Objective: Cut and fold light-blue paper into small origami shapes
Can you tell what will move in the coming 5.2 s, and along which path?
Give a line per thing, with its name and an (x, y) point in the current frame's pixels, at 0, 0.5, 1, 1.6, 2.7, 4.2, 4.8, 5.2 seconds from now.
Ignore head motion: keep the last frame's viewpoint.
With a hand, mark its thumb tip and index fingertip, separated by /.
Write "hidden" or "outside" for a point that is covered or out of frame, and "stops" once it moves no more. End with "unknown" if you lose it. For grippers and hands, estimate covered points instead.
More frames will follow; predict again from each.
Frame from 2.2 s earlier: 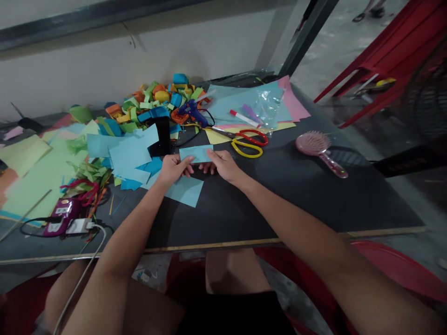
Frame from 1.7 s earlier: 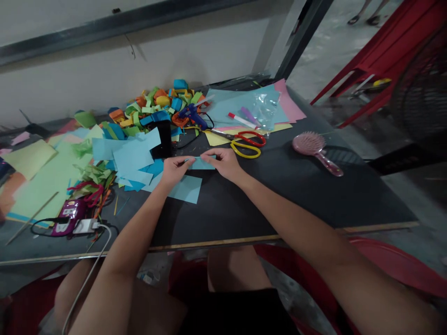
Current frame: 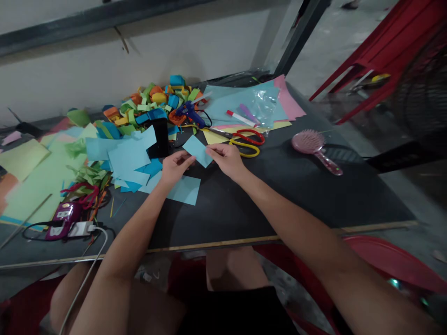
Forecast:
light-blue origami paper: (198, 151) (200, 159) (203, 166) (198, 159) (201, 168) (197, 157) (199, 153) (196, 154)
left hand: (195, 156)/(192, 155) (196, 159)/(199, 155) (194, 166)/(204, 159) (198, 155)/(194, 161) (200, 160)/(195, 174) (194, 156)/(192, 161) (200, 160)/(194, 156) (199, 164)/(194, 147)
right hand: (206, 151)/(202, 152) (199, 158)/(199, 159) (201, 156)/(200, 159) (198, 159)/(198, 160) (200, 161)/(199, 167) (197, 162)/(201, 164) (198, 161)/(207, 169) (201, 157)/(204, 167)

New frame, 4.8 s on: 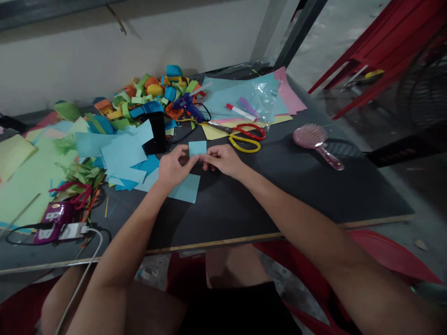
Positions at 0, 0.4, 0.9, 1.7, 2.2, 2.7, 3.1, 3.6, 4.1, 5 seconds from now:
light-blue origami paper: (198, 149) (194, 150) (192, 155) (193, 155) (196, 158) (194, 157) (203, 150) stops
left hand: (199, 156)/(192, 152) (197, 160)/(192, 142) (192, 149)/(186, 158) (192, 148)/(187, 149) (193, 151)/(191, 138) (190, 149)/(187, 153) (190, 152)/(189, 163) (199, 164)/(198, 143) (196, 157)/(194, 142) (207, 173)/(200, 152)
right hand: (197, 157)/(206, 165) (200, 153)/(203, 164) (199, 156)/(197, 159) (198, 156)/(200, 162) (199, 156)/(201, 161) (200, 153)/(204, 162) (211, 140)/(213, 148) (213, 137)/(213, 145) (203, 154)/(205, 143) (202, 153)/(204, 143)

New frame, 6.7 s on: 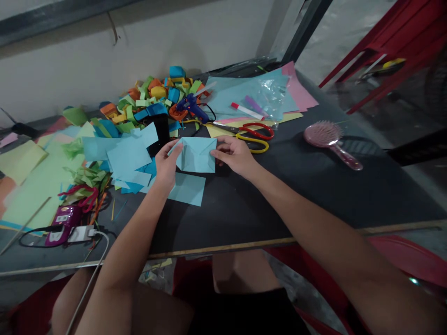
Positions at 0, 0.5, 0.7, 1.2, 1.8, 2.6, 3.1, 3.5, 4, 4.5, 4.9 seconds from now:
light-blue origami paper: (197, 154) (199, 156) (202, 156) (201, 175) (196, 164) (205, 157) (199, 161) (198, 155) (196, 155) (201, 159) (202, 158)
left hand: (182, 142)/(179, 146) (175, 140)/(176, 143) (170, 141)/(170, 136) (206, 165)/(198, 158) (201, 158)/(197, 154) (195, 157)/(195, 149) (184, 160)/(194, 159) (194, 171)/(193, 172) (192, 170)/(197, 169) (195, 171)/(197, 173) (195, 165)/(192, 168)
right hand: (209, 152)/(211, 146) (215, 150)/(216, 151) (217, 150)/(218, 151) (206, 157)/(206, 156) (203, 162)/(203, 149) (218, 143)/(216, 138) (217, 167)/(203, 170) (207, 169)/(204, 165) (207, 168)/(200, 170) (211, 166)/(209, 168) (210, 161)/(211, 163)

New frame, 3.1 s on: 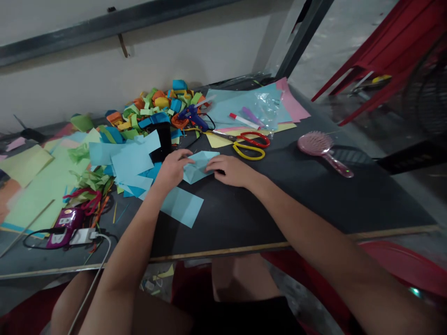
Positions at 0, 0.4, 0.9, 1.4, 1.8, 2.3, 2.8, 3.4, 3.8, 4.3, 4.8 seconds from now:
left hand: (185, 165)/(195, 164) (195, 176)/(193, 177) (193, 175)/(197, 174) (196, 176)/(197, 178) (195, 170)/(192, 173) (196, 180)/(201, 178) (199, 180)/(204, 173) (198, 179)/(202, 174) (196, 174)/(198, 176) (195, 171)/(192, 175) (194, 169)/(191, 174)
right hand: (216, 172)/(204, 175) (207, 175)/(204, 171) (207, 174)/(200, 175) (211, 171)/(209, 173) (210, 167)/(211, 169) (211, 175)/(206, 175) (212, 175)/(207, 175) (211, 177)/(207, 175) (211, 170)/(210, 174) (213, 168)/(217, 169) (214, 167)/(218, 168)

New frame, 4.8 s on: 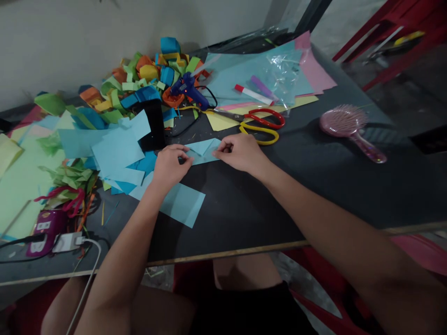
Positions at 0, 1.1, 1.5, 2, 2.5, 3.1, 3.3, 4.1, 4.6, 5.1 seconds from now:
light-blue origami paper: (203, 152) (203, 153) (203, 153) (198, 148) (198, 147) (197, 160) (195, 161) (196, 160) (196, 156) (198, 156)
left hand: (191, 158)/(188, 165) (218, 186)/(197, 162) (213, 194)/(198, 163) (209, 183)/(192, 157) (210, 181)/(184, 156) (194, 165)/(188, 143) (190, 164)/(182, 153) (197, 173)/(196, 163) (194, 170)/(193, 165) (192, 158)/(190, 163)
right hand: (214, 155)/(219, 156) (220, 151)/(226, 139) (209, 184)/(201, 167) (208, 170)/(196, 156) (215, 166)/(214, 151) (202, 174)/(196, 178) (220, 155)/(202, 152) (206, 168)/(203, 167) (203, 161)/(201, 164) (202, 152)/(203, 152)

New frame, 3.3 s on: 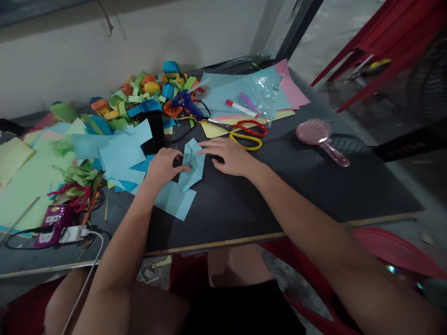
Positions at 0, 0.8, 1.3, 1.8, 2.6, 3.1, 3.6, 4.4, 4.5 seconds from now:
left hand: (188, 166)/(181, 157) (193, 174)/(193, 165) (191, 172)/(190, 167) (189, 160)/(187, 166) (189, 162)/(189, 163) (190, 164)/(188, 165) stops
right hand: (214, 158)/(198, 155) (201, 169)/(198, 169) (198, 163)/(197, 166) (198, 155)/(199, 156) (198, 174)/(192, 155) (200, 171)/(194, 155) (201, 161)/(201, 158) (201, 158)/(205, 158) (202, 157)/(205, 158)

